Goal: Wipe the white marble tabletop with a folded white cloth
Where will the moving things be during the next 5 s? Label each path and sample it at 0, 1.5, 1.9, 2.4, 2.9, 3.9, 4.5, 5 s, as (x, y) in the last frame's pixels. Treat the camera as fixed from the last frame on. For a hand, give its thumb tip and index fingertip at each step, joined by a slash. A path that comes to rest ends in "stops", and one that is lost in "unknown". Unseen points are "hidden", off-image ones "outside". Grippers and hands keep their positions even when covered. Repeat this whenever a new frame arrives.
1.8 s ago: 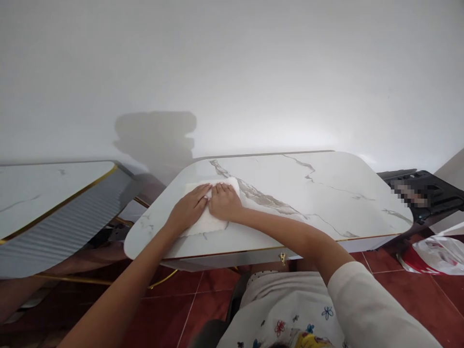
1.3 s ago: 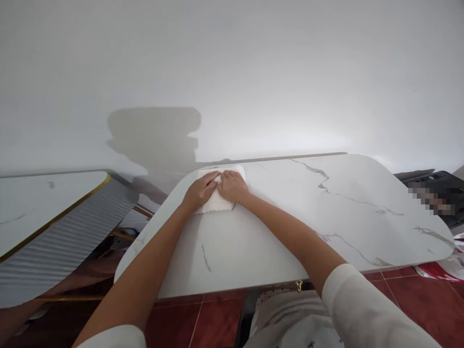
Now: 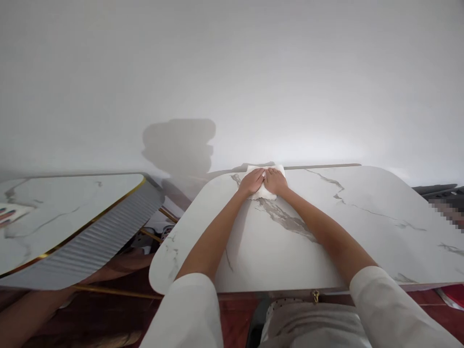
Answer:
folded white cloth: (265, 182) (265, 190) (279, 176) (280, 189) (259, 227) (281, 208) (282, 177) (290, 180)
left hand: (261, 176)/(266, 171) (264, 185)/(267, 180) (278, 172)/(280, 169) (278, 183)/(281, 176) (258, 218)/(258, 205) (282, 201)/(282, 190) (283, 173)/(284, 169) (291, 176)/(292, 170)
right hand: (265, 177)/(266, 170) (269, 185)/(264, 180) (282, 172)/(278, 166) (282, 184)/(281, 175) (261, 220)/(260, 204) (286, 201)/(281, 190) (287, 172)/(282, 167) (295, 175)/(292, 169)

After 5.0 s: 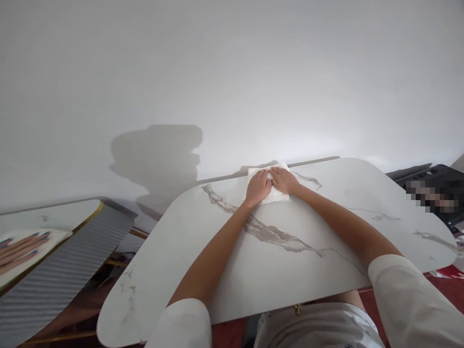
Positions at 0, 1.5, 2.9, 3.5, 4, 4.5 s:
folded white cloth: (268, 184) (278, 269) (281, 177) (283, 191) (276, 230) (298, 252)
left hand: (268, 179)/(270, 172) (278, 256)/(273, 229) (282, 173)/(283, 167) (285, 188)/(284, 176) (278, 225)/(278, 204) (299, 243)/(296, 217)
right hand: (272, 178)/(269, 171) (283, 253)/(271, 232) (285, 171)/(279, 164) (288, 186)/(282, 177) (282, 223)/(274, 206) (302, 239)/(289, 220)

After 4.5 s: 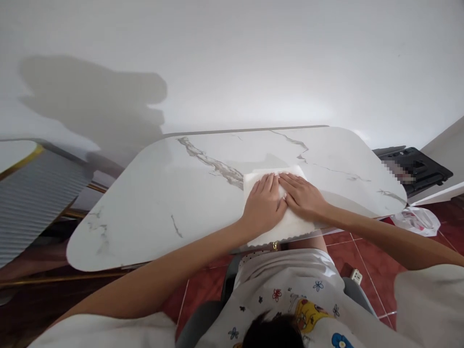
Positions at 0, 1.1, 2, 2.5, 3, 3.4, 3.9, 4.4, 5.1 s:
folded white cloth: (278, 204) (273, 140) (287, 160) (287, 193) (305, 193) (297, 159) (283, 140) (295, 139) (302, 169)
left hand: (280, 197)/(279, 174) (276, 134)/(275, 129) (289, 155)/(288, 142) (291, 188)/(287, 169) (310, 186)/(305, 168) (299, 153)/(295, 143) (283, 132)/(283, 129) (298, 132)/(295, 129) (304, 162)/(300, 150)
right hand: (283, 193)/(272, 177) (277, 133)/(272, 126) (291, 152)/(285, 143) (293, 185)/(284, 170) (312, 184)/(302, 169) (302, 150)/(297, 143) (289, 131)/(283, 126) (302, 131)/(297, 126) (308, 161)/(306, 150)

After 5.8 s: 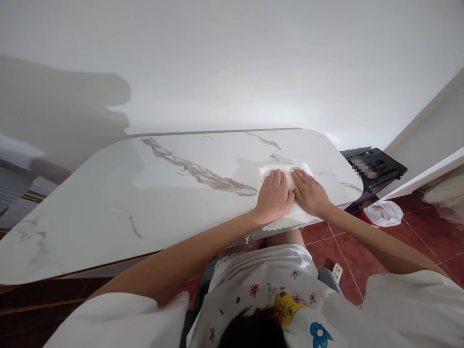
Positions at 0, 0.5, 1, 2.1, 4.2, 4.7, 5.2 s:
folded white cloth: (289, 196) (285, 168) (263, 148) (290, 156) (297, 192) stops
left hand: (289, 188)/(283, 173) (282, 158)/(281, 154) (260, 137)/(261, 135) (285, 146)/(281, 140) unknown
right hand: (294, 186)/(291, 173) (290, 157)/(284, 154) (265, 135)/(262, 131) (288, 145)/(284, 139) unknown

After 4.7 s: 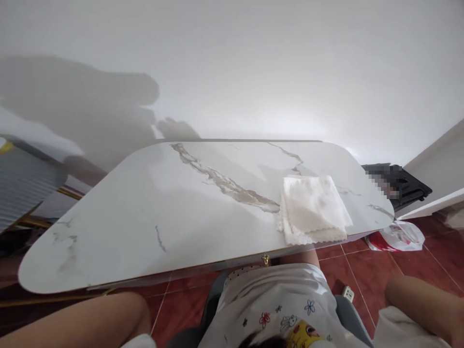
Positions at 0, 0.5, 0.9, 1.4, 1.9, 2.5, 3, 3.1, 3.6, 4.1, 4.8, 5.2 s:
folded white cloth: (313, 208) (313, 208) (303, 193) (296, 197) (320, 220) (314, 179) (300, 159) (301, 158) (315, 160) (325, 177) (333, 202) (345, 197)

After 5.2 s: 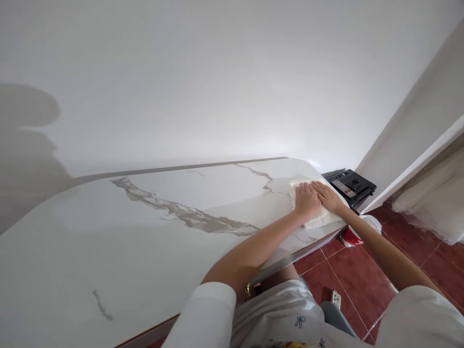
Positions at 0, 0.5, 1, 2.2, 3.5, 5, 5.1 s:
folded white cloth: (315, 203) (287, 174) (290, 167) (326, 193) (299, 174) (208, 177) (191, 180)
left hand: (316, 195)/(309, 183) (289, 167)/(284, 161) (292, 161)/(287, 156) (329, 187)/(322, 178) (298, 166)/(296, 164) (200, 172)/(208, 167) (184, 175)/(193, 167)
right hand: (314, 192)/(306, 185) (288, 165)/(282, 161) (291, 159)/(285, 156) (327, 184)/(319, 179) (299, 165)/(294, 162) (207, 167)/(208, 169) (191, 170)/(193, 170)

